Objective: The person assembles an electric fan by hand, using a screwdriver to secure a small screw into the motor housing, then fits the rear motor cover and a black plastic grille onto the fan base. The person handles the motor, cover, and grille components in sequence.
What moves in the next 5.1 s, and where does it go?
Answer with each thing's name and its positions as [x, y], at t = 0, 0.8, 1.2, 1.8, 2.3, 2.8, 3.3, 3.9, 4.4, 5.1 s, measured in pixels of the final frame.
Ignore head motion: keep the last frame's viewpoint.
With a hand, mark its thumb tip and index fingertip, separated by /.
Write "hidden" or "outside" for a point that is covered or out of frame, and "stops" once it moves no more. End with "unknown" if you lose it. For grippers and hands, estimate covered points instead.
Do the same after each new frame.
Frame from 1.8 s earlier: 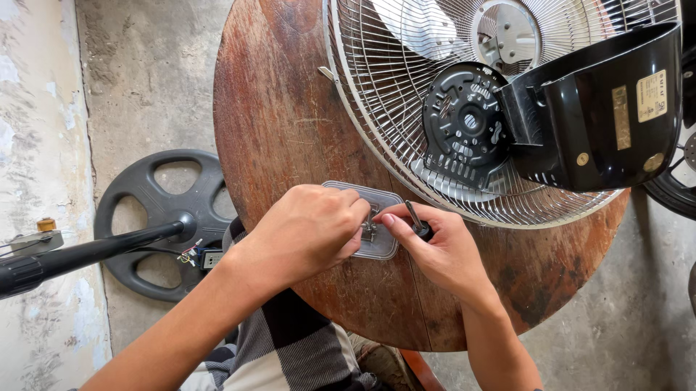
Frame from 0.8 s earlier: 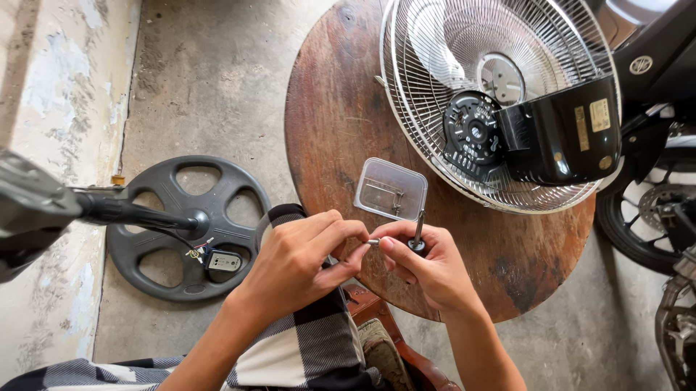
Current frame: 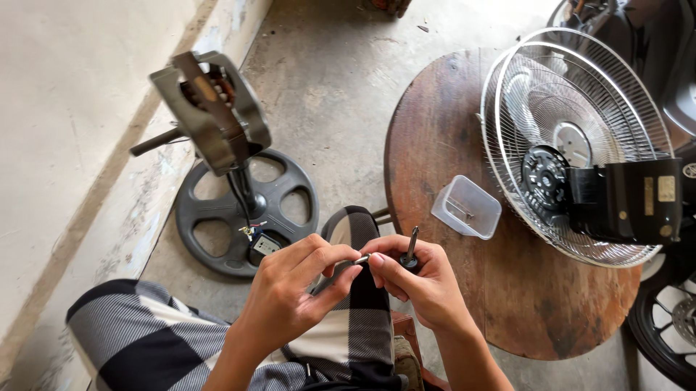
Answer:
black-handled screwdriver: [409, 257] [371, 266] [377, 265] [373, 267] [374, 274] [374, 274] [365, 273] [362, 267] [360, 270] [350, 262]
small metal screw: [361, 260] [313, 271] [314, 270] [307, 273] [308, 275] [308, 276] [301, 274] [294, 271] [294, 271] [284, 263]
left hand: [356, 272]/[352, 254] [307, 285]/[298, 268] [311, 282]/[300, 268] [302, 284]/[291, 269] [302, 281]/[292, 277] [304, 292]/[297, 273] [294, 283]/[287, 273] [289, 281]/[282, 267] [289, 285]/[275, 264] [279, 271]/[270, 261]
right hand: [377, 257]/[365, 254] [332, 271]/[321, 261] [332, 273]/[326, 257] [318, 279]/[320, 259] [318, 284]/[322, 261] [321, 282]/[323, 262] [311, 279]/[313, 261] [308, 275]/[312, 260] [308, 274]/[315, 266] [299, 267]/[304, 258]

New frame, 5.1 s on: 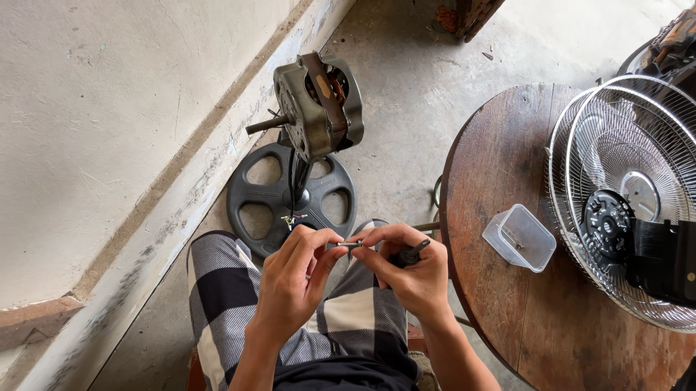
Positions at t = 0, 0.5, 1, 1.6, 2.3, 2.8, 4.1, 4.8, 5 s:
black-handled screwdriver: [410, 255] [402, 249] [403, 250] [392, 248] [392, 247] [392, 244] [380, 184] [381, 172] [379, 169]
small metal screw: [349, 244] [339, 242] [340, 241] [336, 237] [334, 238] [331, 233] [307, 155] [302, 151] [303, 148]
left hand: [345, 250]/[339, 240] [333, 250]/[328, 238] [338, 256]/[329, 233] [322, 238]/[320, 241] [321, 237]/[318, 241] [327, 239]/[327, 228] [302, 164]/[305, 160] [304, 153]/[303, 148] [303, 150]/[301, 145]
right hand: [361, 251]/[368, 244] [351, 248]/[356, 235] [352, 247]/[354, 235] [341, 244]/[343, 229] [340, 245]/[343, 228] [345, 239]/[345, 229] [348, 170]/[346, 164] [349, 158]/[347, 151] [347, 155]/[347, 148]

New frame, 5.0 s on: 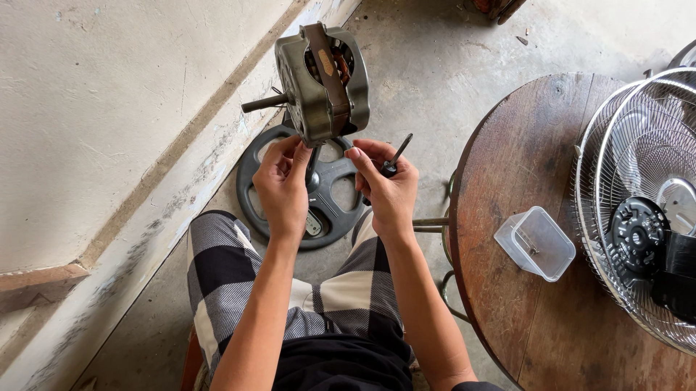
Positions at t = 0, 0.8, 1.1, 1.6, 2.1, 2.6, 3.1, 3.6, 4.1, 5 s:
black-handled screwdriver: [388, 168] [385, 161] [384, 156] [385, 153] [375, 164] [371, 164] stops
left hand: [308, 143]/[308, 138] [316, 144]/[315, 139] [315, 150]/[315, 142] [332, 152]/[321, 149] [312, 148]/[309, 149] [317, 151]/[312, 151] stops
right hand: [355, 151]/[355, 143] [352, 144]/[352, 140] [353, 140]/[354, 136] [354, 137]/[355, 132] [342, 149]/[340, 138] [338, 146]/[338, 139] [339, 145]/[338, 144] [340, 144]/[340, 142] stops

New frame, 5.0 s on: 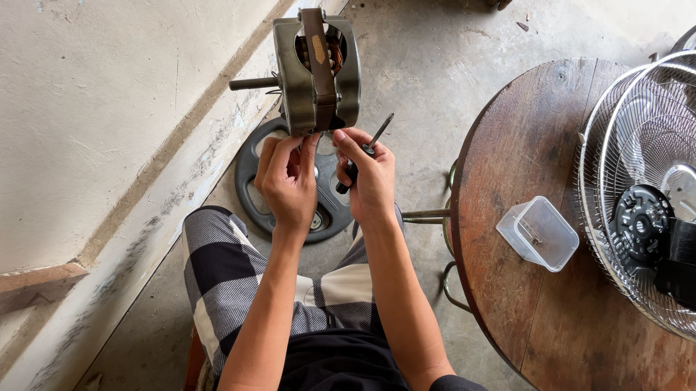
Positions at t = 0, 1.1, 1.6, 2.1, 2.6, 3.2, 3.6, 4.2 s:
left hand: [315, 139]/[309, 139] [307, 146]/[307, 132] [303, 147]/[306, 133] [300, 147]/[303, 132] [301, 145]/[304, 133] [300, 146]/[306, 134] stops

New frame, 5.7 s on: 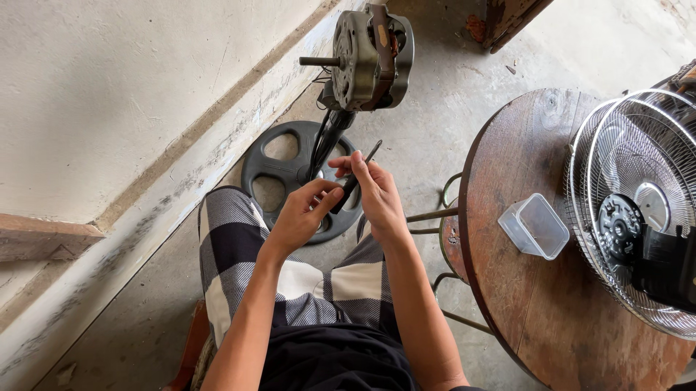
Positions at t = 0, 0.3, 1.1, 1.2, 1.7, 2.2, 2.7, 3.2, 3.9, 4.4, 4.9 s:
black-handled screwdriver: [355, 178] [349, 184] [314, 127] [313, 121] [316, 116] [316, 109] [314, 106] stops
left hand: [341, 193]/[342, 191] [342, 204]/[341, 192] [309, 135]/[305, 127] [310, 129]/[306, 123] [318, 125]/[310, 116] [316, 116]/[309, 107] [316, 114]/[312, 102] [315, 108]/[311, 98] [314, 106]/[311, 100] [317, 107]/[317, 94] [317, 110]/[317, 97]
right hand: [358, 153]/[332, 165] [352, 165]/[329, 169] [399, 117]/[385, 113] [398, 114]/[384, 109] [389, 108]/[377, 108] [384, 108]/[381, 108] [382, 109]/[380, 107] [385, 109]/[384, 108] [382, 109]/[379, 111] [382, 108]/[379, 111] [383, 106]/[385, 113]

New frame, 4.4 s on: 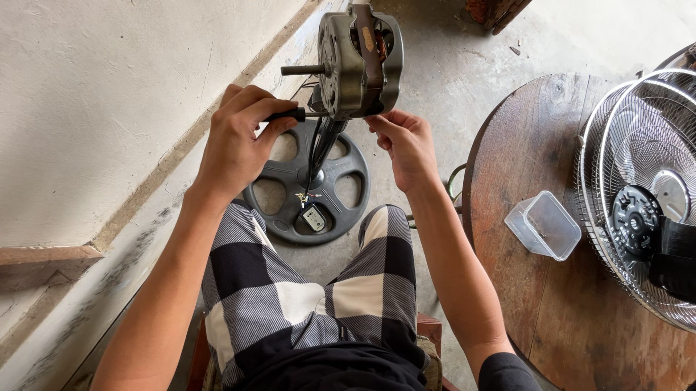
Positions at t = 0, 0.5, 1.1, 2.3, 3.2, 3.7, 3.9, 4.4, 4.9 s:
left hand: [297, 122]/[296, 108] [298, 125]/[297, 111] [297, 128]/[293, 125] [299, 127]/[298, 120] [302, 127]/[298, 126] [298, 130]/[291, 122] [299, 132]/[294, 119] [294, 120]/[295, 118] [294, 126]/[295, 113]

